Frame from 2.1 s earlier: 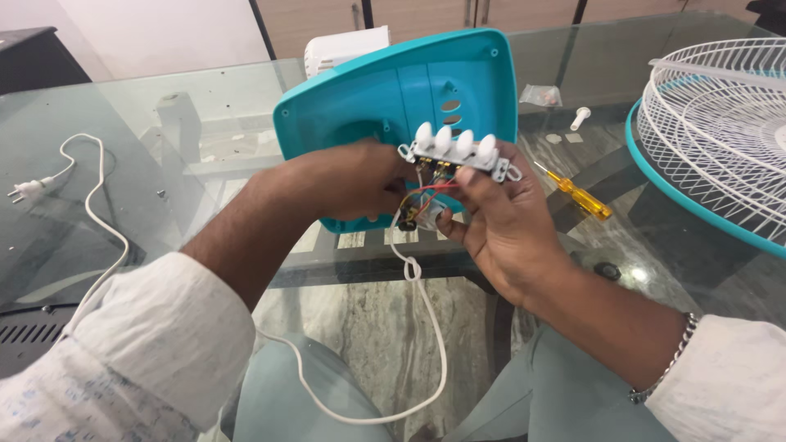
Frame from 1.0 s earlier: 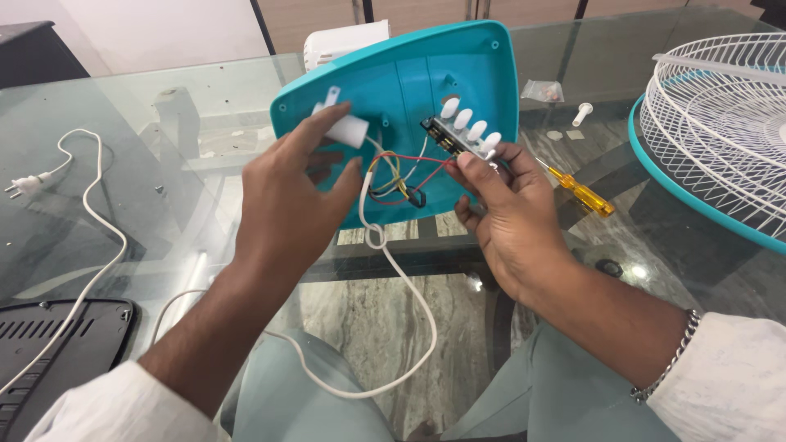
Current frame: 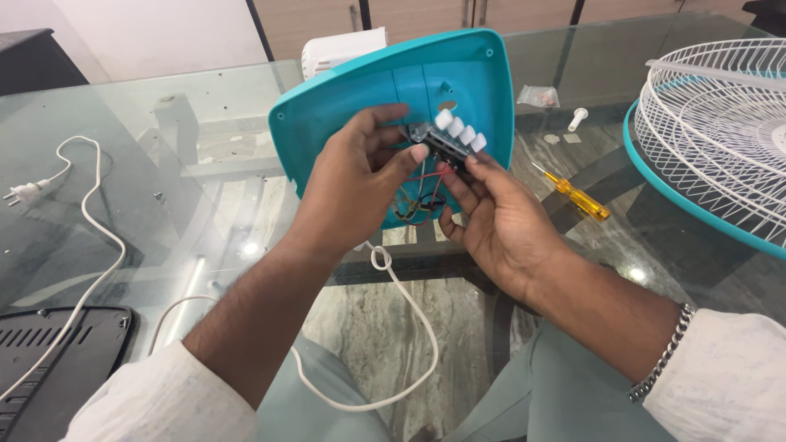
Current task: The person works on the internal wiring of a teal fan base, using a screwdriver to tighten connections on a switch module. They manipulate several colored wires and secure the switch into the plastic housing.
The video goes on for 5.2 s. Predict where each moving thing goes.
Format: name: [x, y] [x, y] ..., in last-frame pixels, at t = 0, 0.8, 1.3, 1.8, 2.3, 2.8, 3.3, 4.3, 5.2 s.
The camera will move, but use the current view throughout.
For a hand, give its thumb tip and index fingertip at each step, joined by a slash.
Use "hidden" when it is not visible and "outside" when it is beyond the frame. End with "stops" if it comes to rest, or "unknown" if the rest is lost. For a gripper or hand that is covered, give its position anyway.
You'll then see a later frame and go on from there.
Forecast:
switch module with white buttons: [447, 141] [454, 137] [443, 136] [435, 139] [422, 143] [427, 146] [429, 141] [446, 142] [455, 141]
white cylindrical capacitor: [368, 200] [403, 232] stops
left hand: [423, 146]/[407, 113] [449, 111]/[426, 102] [411, 121]/[412, 106] [388, 139]/[394, 127] [377, 149]/[387, 136] [382, 147]/[386, 125] [389, 140]/[393, 134] [452, 112]/[435, 102] [447, 115]/[442, 92]
right hand: [474, 158]/[462, 148] [468, 171]/[462, 172] [473, 169]/[472, 162] [482, 155]/[479, 142] [475, 156]/[471, 144] [475, 151]/[471, 136] [515, 106]/[533, 96] [467, 175]/[479, 159] [447, 180]/[474, 163]

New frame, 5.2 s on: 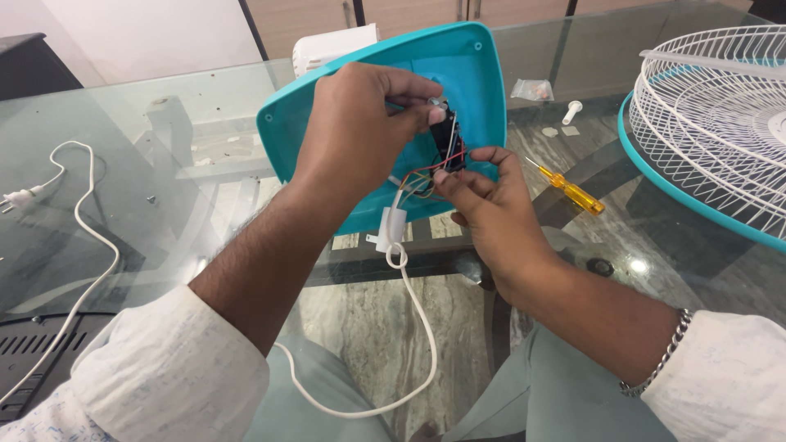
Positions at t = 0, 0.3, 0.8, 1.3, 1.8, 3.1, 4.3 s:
switch module with white buttons: [447, 138] [447, 134] [448, 131] [451, 128] [444, 126] [439, 127] [434, 125]
left hand: [438, 111]/[433, 88] [433, 102]/[436, 81] [437, 98]/[430, 79] [447, 122]/[446, 91] [443, 131]/[415, 78] [432, 133]/[424, 127] [428, 137]/[417, 133]
right hand: [440, 177]/[467, 159] [450, 177]/[457, 158] [489, 150]/[507, 133] [482, 153]/[498, 125] [476, 152]/[490, 129] [463, 160]/[507, 135] [454, 175]/[459, 160]

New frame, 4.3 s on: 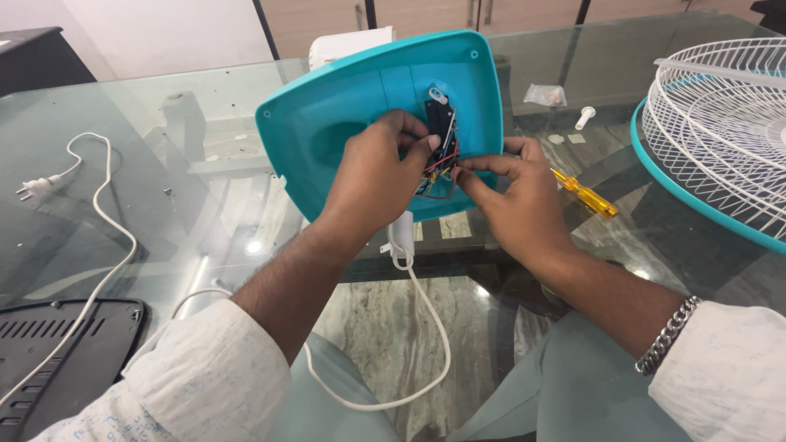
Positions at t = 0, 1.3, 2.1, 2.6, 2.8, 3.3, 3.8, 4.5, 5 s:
teal plastic fan base: [383, 129] [436, 128] [402, 120] [361, 131] [370, 126] [376, 125] [363, 131] [371, 126] [371, 129]
switch module with white buttons: [441, 129] [487, 122] [455, 112] [414, 123] [423, 119] [429, 118] [416, 122] stops
left hand: [434, 141]/[424, 137] [6, 310]/[4, 293] outside outside outside outside outside [74, 283]/[50, 278] [55, 296]/[44, 277]
right hand: [459, 178]/[464, 164] [498, 162]/[500, 165] [469, 153]/[474, 156] [426, 162]/[435, 159] [433, 156]/[440, 161] [441, 158]/[448, 160] [431, 162]/[439, 161] [435, 171]/[442, 161] [434, 172]/[442, 161]

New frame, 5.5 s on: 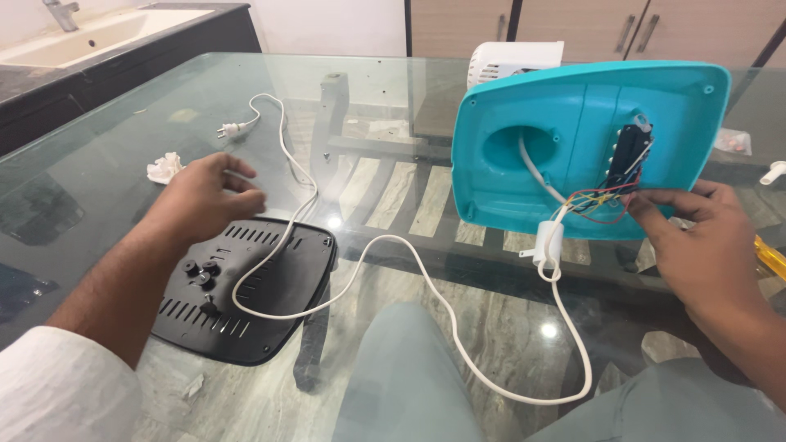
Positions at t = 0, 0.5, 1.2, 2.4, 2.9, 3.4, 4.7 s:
teal plastic fan base: [586, 149] [570, 146] [598, 152] stops
switch module with white buttons: [628, 156] [622, 154] [631, 167] [633, 172] stops
left hand: [260, 200]/[250, 182] [458, 188]/[449, 162] [652, 154]/[637, 122] [675, 138]/[657, 101] [680, 134]/[665, 68] [685, 134]/[678, 60] [688, 138]/[709, 75]
right hand: [631, 205]/[642, 197] [649, 201]/[661, 188] [677, 184]/[677, 166] [677, 164]/[673, 146] [678, 167]/[674, 148] [678, 168]/[676, 149] [683, 166]/[675, 155]

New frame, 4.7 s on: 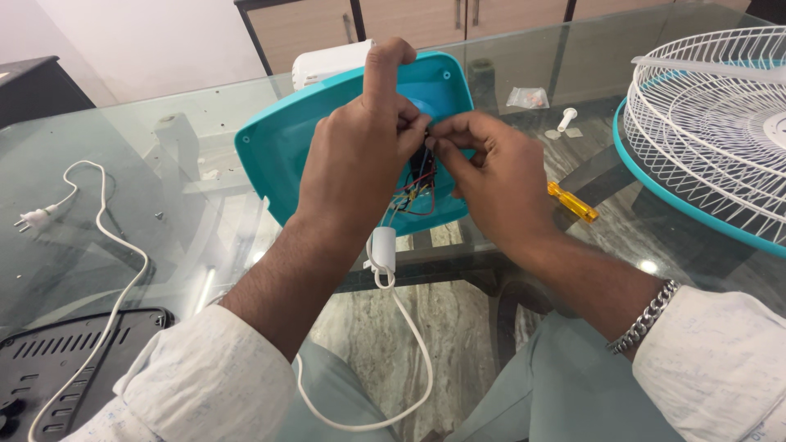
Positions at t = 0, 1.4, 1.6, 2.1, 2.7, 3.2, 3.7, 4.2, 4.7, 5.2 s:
yellow screwdriver: [567, 199] [567, 199] [567, 199] [567, 199] hidden hidden hidden [545, 184] [541, 141] [439, 136]
left hand: [425, 117]/[405, 58] [415, 118]/[373, 52] [412, 122]/[385, 54] [411, 121]/[376, 55] [403, 123]/[366, 71] [400, 150]/[362, 111] [409, 155]/[379, 121] [440, 165]/[401, 101] [419, 136]/[401, 95] [409, 136]/[378, 55]
right hand: [435, 142]/[430, 132] [427, 144]/[464, 102] [427, 144]/[462, 103] [426, 131]/[426, 110] [425, 126]/[438, 122] [419, 130]/[424, 117] [423, 127]/[452, 98] [527, 202]/[541, 171] [547, 157]/[555, 138] [469, 157]/[461, 142]

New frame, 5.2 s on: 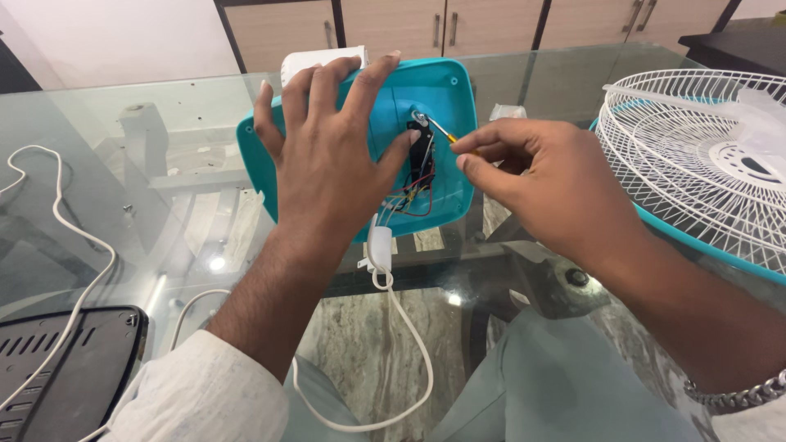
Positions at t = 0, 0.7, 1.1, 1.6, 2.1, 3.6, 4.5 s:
yellow screwdriver: [453, 140] [474, 147] [451, 143] [450, 148] [455, 146] [455, 151] [443, 155]
left hand: [408, 142]/[387, 62] [404, 145]/[389, 64] [403, 144]/[388, 63] [406, 142]/[389, 63] [403, 146]/[388, 64] [440, 146]/[428, 126] [447, 152]/[443, 117]
right hand: [466, 164]/[458, 150] [466, 162]/[453, 133] [451, 161]/[438, 140] [448, 166]/[435, 148] [457, 161]/[437, 132] [449, 188]/[446, 117] [458, 182]/[440, 141]

